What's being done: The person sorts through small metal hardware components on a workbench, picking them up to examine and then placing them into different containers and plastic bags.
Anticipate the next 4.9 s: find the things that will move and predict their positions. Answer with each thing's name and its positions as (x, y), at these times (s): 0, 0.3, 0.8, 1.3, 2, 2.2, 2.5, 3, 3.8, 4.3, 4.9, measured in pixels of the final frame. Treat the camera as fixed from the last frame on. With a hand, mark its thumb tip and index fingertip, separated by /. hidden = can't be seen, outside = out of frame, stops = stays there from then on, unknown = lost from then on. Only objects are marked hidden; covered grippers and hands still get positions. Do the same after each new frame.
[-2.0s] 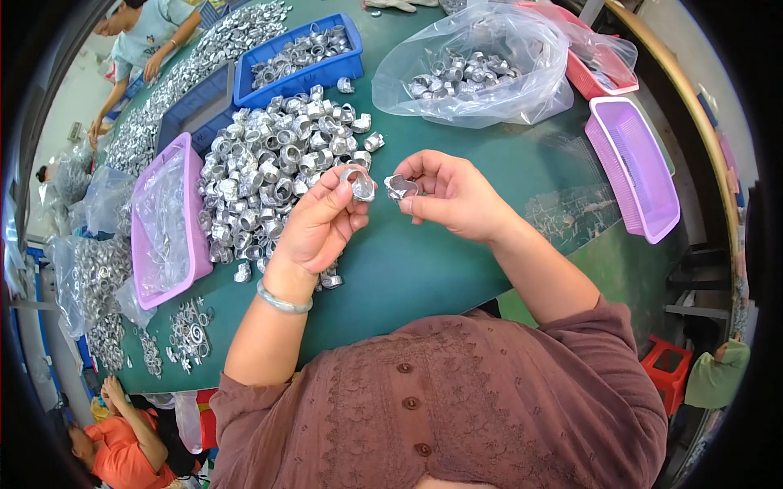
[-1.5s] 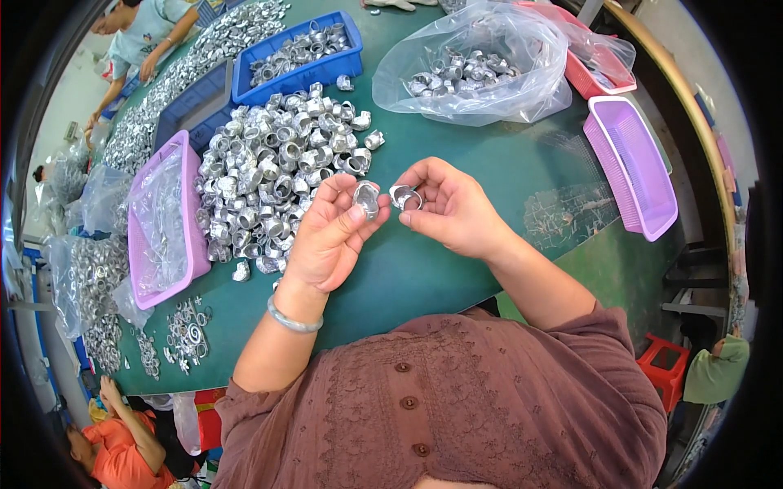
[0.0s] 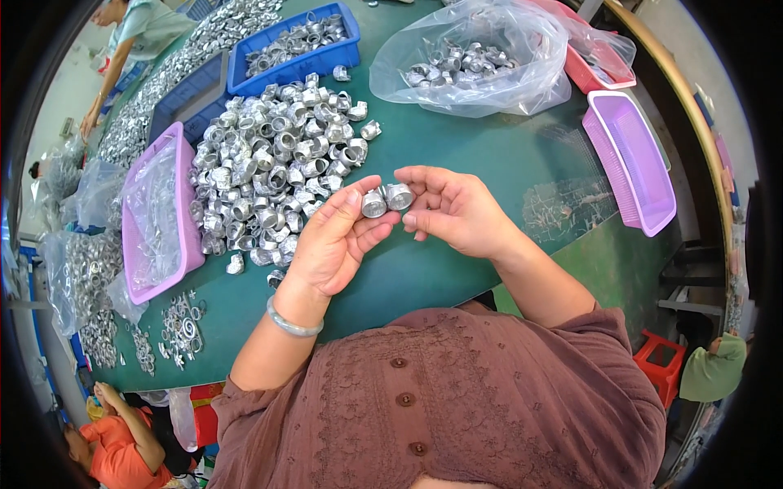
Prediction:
silver metal ring: (373, 204) (373, 205) (393, 144) hidden hidden hidden hidden hidden hidden hidden hidden
silver metal ring: (399, 197) (399, 198) (420, 143) hidden hidden hidden hidden hidden hidden hidden hidden
small silver metal part: hidden hidden hidden hidden hidden hidden (291, 222) (160, 321) hidden hidden hidden
silver metal ring: hidden hidden hidden hidden (378, 157) (384, 162) (402, 165) (407, 166) (411, 160) (406, 169) (396, 196)
left hand: (351, 190)/(376, 183) (352, 188)/(381, 192) (374, 119)/(396, 140) (375, 105)/(373, 105) (364, 178)/(362, 162) (364, 178)/(357, 168) (302, 225)/(292, 226) (162, 322)/(157, 322) (153, 313)/(148, 308) (288, 241)/(284, 224) (338, 255)/(323, 230)
right hand: (409, 216)/(395, 178) (407, 213)/(391, 192) (422, 159)/(417, 147) (423, 109)/(420, 87) (385, 160)/(393, 152) (387, 164)/(394, 157) (405, 169)/(412, 164) (408, 165)/(414, 163) (414, 160)/(420, 158) (413, 169)/(405, 155) (400, 205)/(389, 186)

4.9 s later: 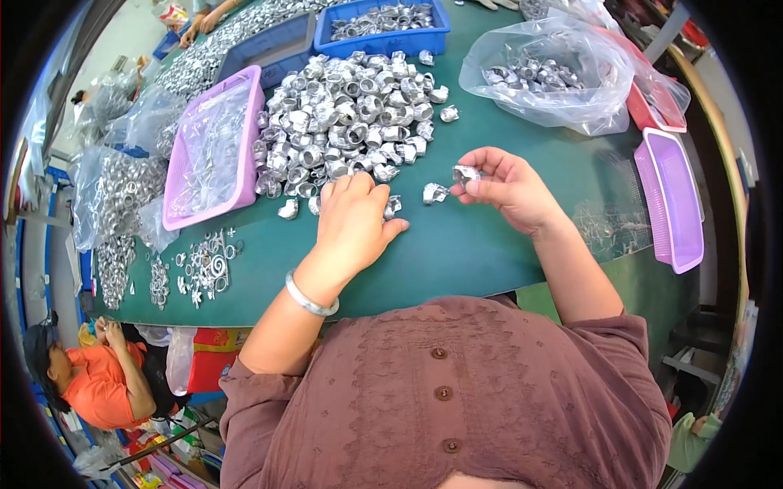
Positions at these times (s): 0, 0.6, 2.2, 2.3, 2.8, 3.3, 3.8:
silver metal ring: (466, 176) (454, 207) (448, 211) (449, 213) (460, 208) (483, 183) hidden
silver metal ring: hidden (429, 207) (426, 212) (425, 214) (434, 210) (462, 183) hidden
left hand: (397, 222)/(388, 194) (431, 228)/(425, 193) (409, 200)/(430, 207) (400, 188)/(431, 214) (410, 182)/(444, 208) (453, 157)/(466, 181) (483, 75)/(474, 77)
right hand: (469, 185)/(461, 167) (459, 221)/(446, 192) (459, 205)/(442, 197) (459, 198)/(448, 205) (472, 185)/(459, 208) (495, 165)/(483, 172) (527, 79)/(531, 64)

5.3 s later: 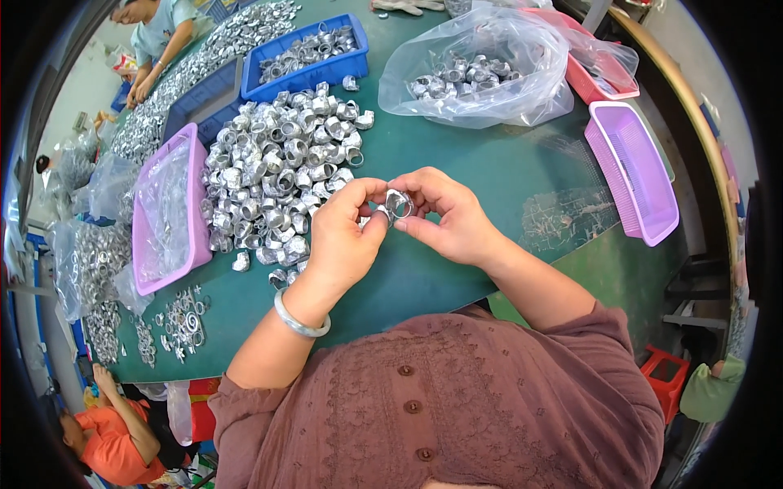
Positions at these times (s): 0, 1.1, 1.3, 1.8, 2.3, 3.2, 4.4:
silver metal ring: (399, 204) (408, 213) (406, 215) (415, 217) hidden hidden hidden
silver metal ring: hidden hidden hidden hidden (299, 225) (335, 249) (352, 257)
left hand: (378, 210)/(383, 187) (381, 213)/(388, 195) (372, 205)/(390, 201) (381, 205)/(397, 213) (302, 233)/(295, 219) (347, 270)/(328, 228) (367, 277)/(361, 229)
right hand: (403, 224)/(393, 189) (410, 224)/(400, 198) (411, 224)/(398, 201) (401, 234)/(392, 209) (485, 47)/(502, 10) (370, 222)/(356, 224) (370, 249)/(361, 240)

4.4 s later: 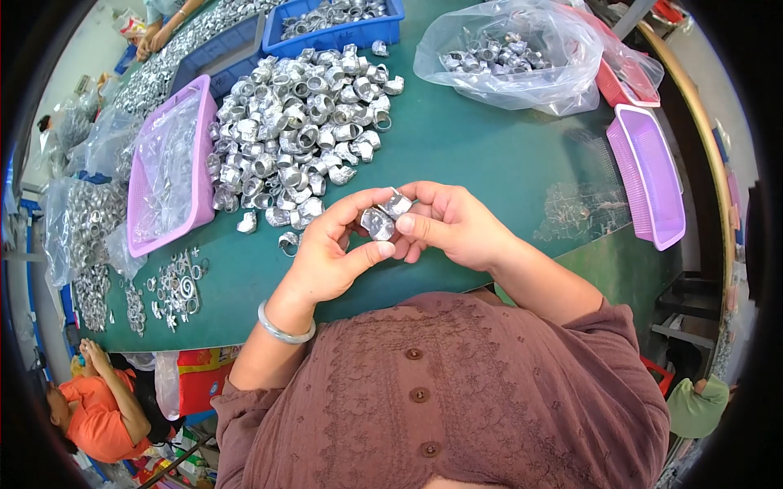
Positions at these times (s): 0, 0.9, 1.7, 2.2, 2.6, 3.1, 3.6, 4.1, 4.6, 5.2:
silver metal ring: (377, 224) (369, 228) (401, 179) hidden hidden hidden hidden hidden hidden hidden
silver metal ring: (395, 205) (383, 202) (415, 173) hidden hidden hidden hidden hidden hidden hidden
silver metal ring: (398, 191) (398, 191) (398, 191) (398, 191) (349, 224) (368, 219) (376, 222) (383, 219) (389, 227) (393, 227)
silver metal ring: (329, 240) (329, 240) (329, 240) (329, 240) (332, 237) (340, 207) (358, 214) stops
silver metal ring: hidden hidden hidden hidden hidden (323, 229) (319, 234) (359, 233) (366, 232) (367, 230)
left hand: (392, 247)/(389, 194) (357, 233)/(383, 201) (343, 211)/(368, 195) (304, 267)/(299, 228) (316, 256)/(312, 235) (327, 241)/(323, 220) (330, 238)/(326, 213) (370, 248)/(364, 210) (346, 216)/(372, 215) (346, 212)/(373, 217)
right hand: (400, 215)/(386, 206) (408, 223)/(387, 203) (393, 197)/(388, 170) (395, 178)/(367, 152) (356, 234)/(342, 218) (378, 210)/(360, 209) (387, 215)/(362, 209) (391, 225)/(374, 211) (395, 210)/(380, 211) (398, 200)/(388, 218)

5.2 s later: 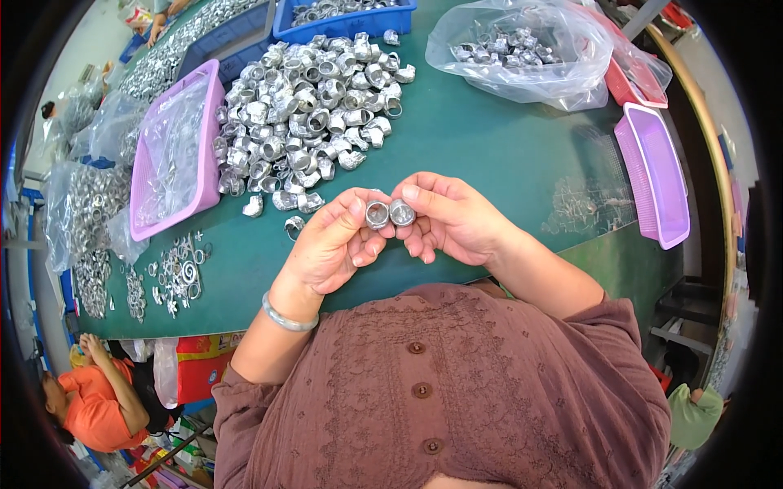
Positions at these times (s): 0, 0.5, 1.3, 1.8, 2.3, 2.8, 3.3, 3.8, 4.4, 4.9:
silver metal ring: (403, 213) (403, 211) (453, 188) (440, 198) (435, 199) (418, 207) (416, 206) (421, 211) stops
silver metal ring: (367, 199) (367, 199) (367, 199) (371, 202) (387, 192) (390, 207) (391, 208) (397, 216) stops
left hand: (356, 195)/(383, 202) (356, 191)/(379, 194) (486, 35)/(485, 45) (375, 214)/(371, 184) (395, 201)/(400, 171) (399, 227)/(390, 166) (392, 217)/(396, 194) (377, 194)/(406, 213) (375, 192)/(401, 217) (384, 193)/(396, 213)
right hand: (410, 185)/(398, 203) (413, 184)/(394, 197) (472, 169)/(440, 172) (454, 183)/(431, 183) (447, 193)/(426, 177) (431, 206)/(411, 176) (428, 199)/(408, 184) (428, 185)/(422, 199) stops

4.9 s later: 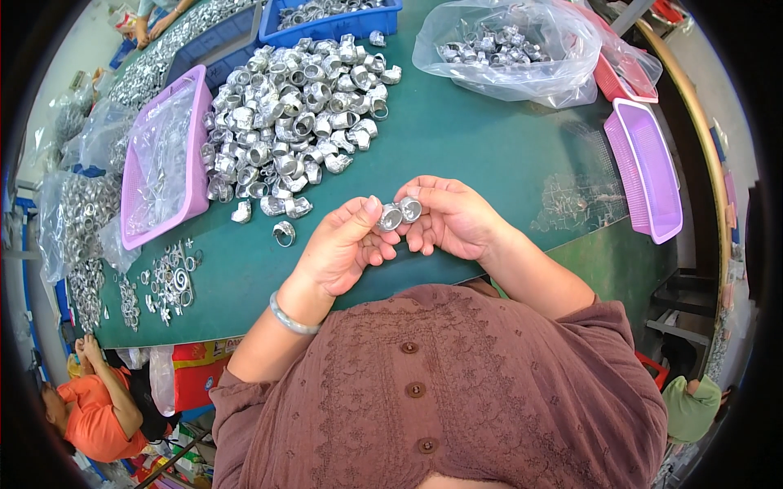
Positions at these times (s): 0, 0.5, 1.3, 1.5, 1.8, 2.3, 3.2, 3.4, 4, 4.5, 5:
silver metal ring: (410, 209) (410, 210) (411, 214) (411, 215) (412, 210) (418, 205) (435, 211) (437, 214) (552, 144) (564, 159) (563, 159)
right hand: (413, 186)/(405, 200) (411, 188)/(401, 200) (412, 190)/(396, 201) (413, 191)/(397, 202) (417, 187)/(399, 200) (431, 182)/(410, 200) (450, 187)/(411, 198) (451, 190)/(412, 201) (544, 149)/(551, 128) (560, 161)/(571, 142) (440, 170)/(439, 149)

